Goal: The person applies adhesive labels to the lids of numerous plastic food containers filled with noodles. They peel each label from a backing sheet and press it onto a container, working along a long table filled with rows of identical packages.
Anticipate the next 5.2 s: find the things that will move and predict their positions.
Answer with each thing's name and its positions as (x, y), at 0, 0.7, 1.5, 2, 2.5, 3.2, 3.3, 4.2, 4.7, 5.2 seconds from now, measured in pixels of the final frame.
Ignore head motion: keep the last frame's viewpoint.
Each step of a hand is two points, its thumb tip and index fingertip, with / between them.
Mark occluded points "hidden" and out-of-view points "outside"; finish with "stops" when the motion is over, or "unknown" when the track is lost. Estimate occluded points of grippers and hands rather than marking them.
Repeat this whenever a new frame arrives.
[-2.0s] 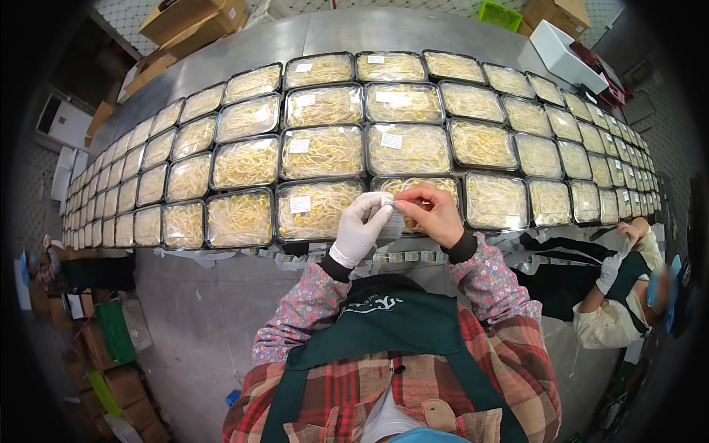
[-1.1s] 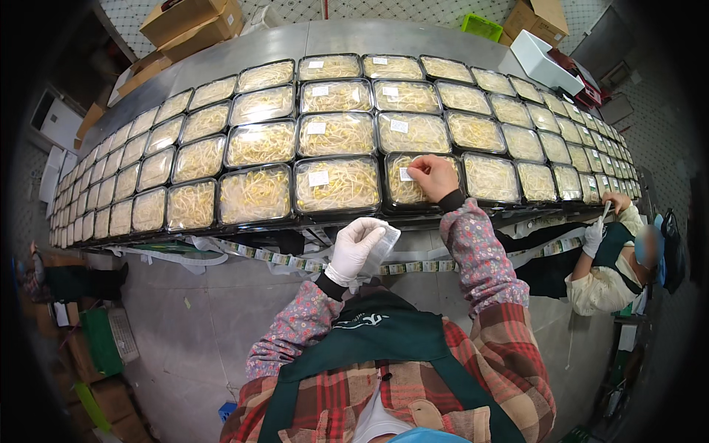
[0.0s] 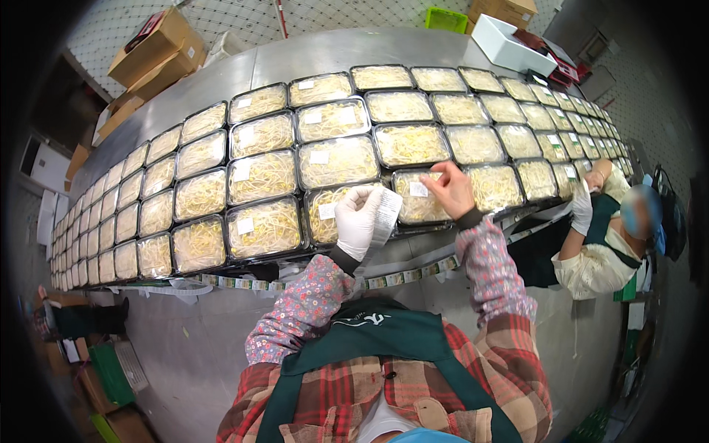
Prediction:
long white label backing strip: (385, 217) (374, 198) (364, 190) (366, 182) (341, 240) outside outside (234, 431) (216, 407) (214, 418)
left hand: (379, 192)/(379, 192) (373, 168)/(377, 166) (357, 153)/(358, 153) (366, 142)/(368, 144) (331, 228)/(332, 227) unknown
right hand: (425, 179)/(436, 175) (396, 141)/(406, 135) (387, 103)/(393, 95) (372, 91)/(374, 96) (383, 71)/(392, 62) (270, 128)/(265, 114) (235, 198)/(229, 191) (243, 334)/(242, 332) (243, 244)/(246, 240) (226, 238)/(222, 239)

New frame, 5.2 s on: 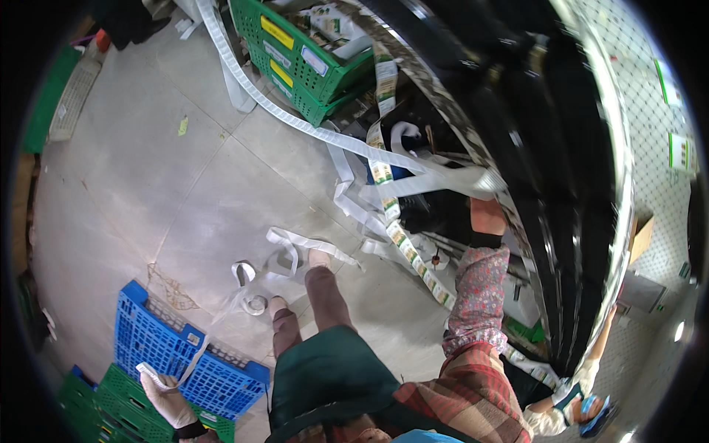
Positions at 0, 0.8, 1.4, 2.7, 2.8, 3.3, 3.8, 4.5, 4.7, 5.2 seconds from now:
long white label backing strip: (188, 365) outside outside outside outside hidden outside outside outside outside
left hand: (141, 374)/(147, 365) outside outside outside unknown
right hand: (501, 193)/(491, 181) (438, 363)/(423, 354) outside outside outside outside outside outside outside outside

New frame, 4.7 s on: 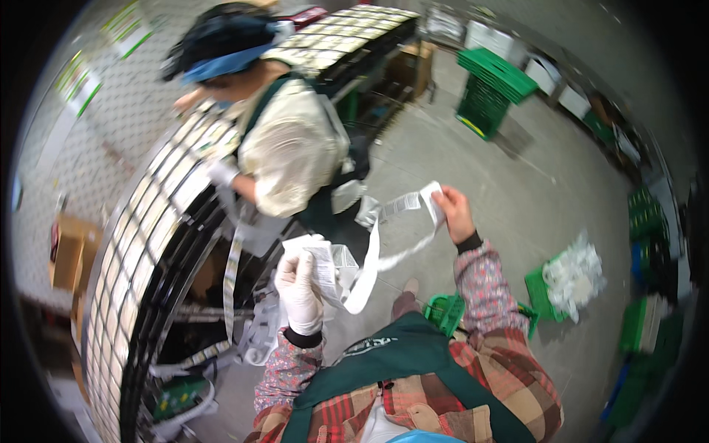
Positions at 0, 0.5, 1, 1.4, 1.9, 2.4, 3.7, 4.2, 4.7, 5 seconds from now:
long white label backing strip: (349, 286) (425, 115) (427, 42) (434, 36) (438, 31) (418, 18) (396, 16) stops
small white label: hidden hidden hidden (432, 27) (429, 26) (409, 13) stops
small white label: hidden hidden hidden hidden hidden hidden hidden hidden (382, 8) (368, 15)
left hand: (307, 251)/(310, 242) (434, 86)/(433, 84) (431, 41)/(431, 41) (433, 32)/(433, 32) (436, 25)/(429, 23) (414, 15)/(414, 16) (390, 13)/(387, 14) (388, 15)/(385, 16) stops
right hand: (434, 194)/(430, 194) (480, 95)/(470, 101) (435, 35)/(434, 33) (438, 26)/(437, 27) (432, 25)/(430, 26) (410, 11)/(410, 12) (386, 14)/(383, 12) (380, 5)/(377, 7) (383, 8)/(381, 9) (367, 14)/(367, 15)

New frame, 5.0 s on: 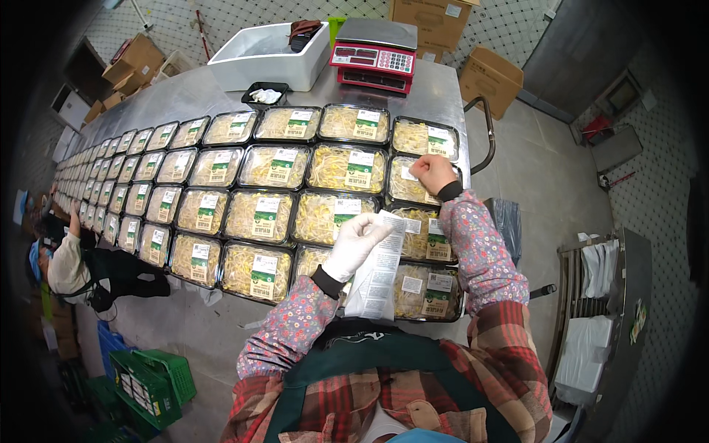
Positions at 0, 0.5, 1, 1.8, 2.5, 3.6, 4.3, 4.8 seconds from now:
long white label backing strip: (379, 266) (375, 258) (364, 256) (346, 249) (335, 249) (319, 259) (305, 285) (302, 292)
small white label: hidden (375, 198) (360, 197) (414, 133) stops
small white label: hidden hidden hidden hidden (321, 169) (340, 117) stops
small white label: hidden hidden hidden hidden hidden hidden (298, 251) (321, 207)
left hand: (378, 232)/(378, 223) (378, 221)/(378, 211) (372, 218)/(372, 208) (327, 212)/(331, 199) (327, 216)/(331, 207) (310, 233)/(313, 222) (303, 259)/(312, 244) (295, 287)/(298, 278)
right hand: (411, 169)/(417, 168) (391, 191)/(386, 190) (370, 193)/(368, 196) (415, 128)/(425, 120) (326, 162)/(326, 162) (334, 153)/(342, 155) (306, 256)/(308, 250) (326, 206)/(343, 198)

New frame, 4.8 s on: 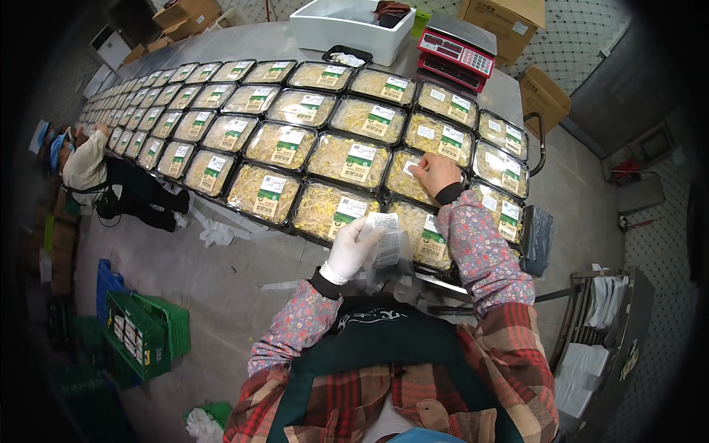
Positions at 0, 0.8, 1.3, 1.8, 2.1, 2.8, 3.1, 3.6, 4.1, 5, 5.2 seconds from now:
long white label backing strip: (383, 244) (367, 275) (317, 272) (168, 276) (291, 316) (279, 268) (274, 261) (278, 228) (288, 208) (287, 178) (288, 176)
small white label: hidden hidden hidden hidden hidden (288, 242) (287, 232) (334, 202) (322, 204) stops
left hand: (378, 237)/(382, 229) (367, 260)/(370, 258) (315, 264)/(321, 255) (111, 198)/(116, 187) (258, 262)/(266, 251) (279, 246)/(284, 242) (282, 249)/(286, 243) (278, 217)/(285, 211) (290, 184)/(296, 178) (299, 145)/(306, 145) (299, 137)/(303, 143)
right hand: (414, 169)/(430, 166) (401, 224)/(401, 223) (358, 276)/(357, 214) (261, 382)/(266, 377) (314, 441)/(311, 434) (285, 257)/(287, 238) (290, 230)/(294, 230) (335, 197)/(361, 190) (341, 149)/(349, 152) (365, 115)/(383, 118) (326, 125)/(331, 133)

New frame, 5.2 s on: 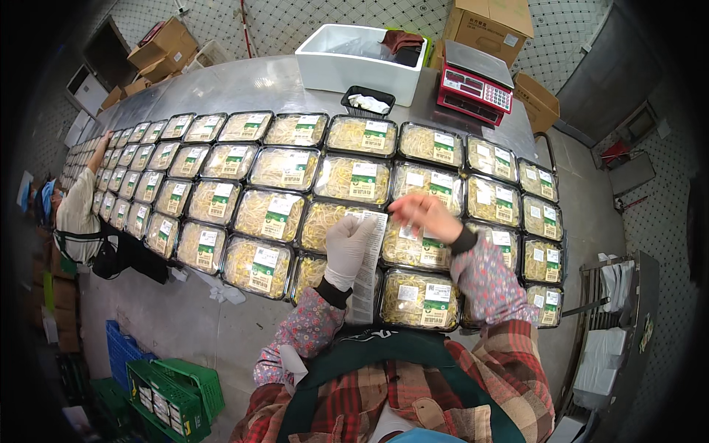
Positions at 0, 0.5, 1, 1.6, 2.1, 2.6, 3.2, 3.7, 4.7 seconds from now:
long white label backing strip: (366, 269) (351, 266) (360, 264) (345, 263) (325, 265) (324, 260) (314, 269) (309, 287) (285, 314)
small white label: hidden (353, 211) (416, 140) (422, 139) stops
small white label: hidden hidden hidden hidden hidden (322, 219) (337, 174) stops
left hand: (371, 224)/(374, 229) (357, 214)/(359, 212) (367, 218)/(369, 218) (341, 215)/(340, 221) (327, 224)/(328, 219) (322, 221)/(322, 229) (314, 241)/(314, 236) (303, 263)/(303, 259) (277, 295)/(278, 290)
right hand: (401, 208)/(403, 215) (366, 208)/(362, 205) (416, 138)/(426, 138) (368, 183)/(361, 178) (352, 127)/(364, 128) (329, 209)/(330, 208) (342, 170)/(350, 161) (329, 215)/(335, 214) (319, 275)/(335, 262)

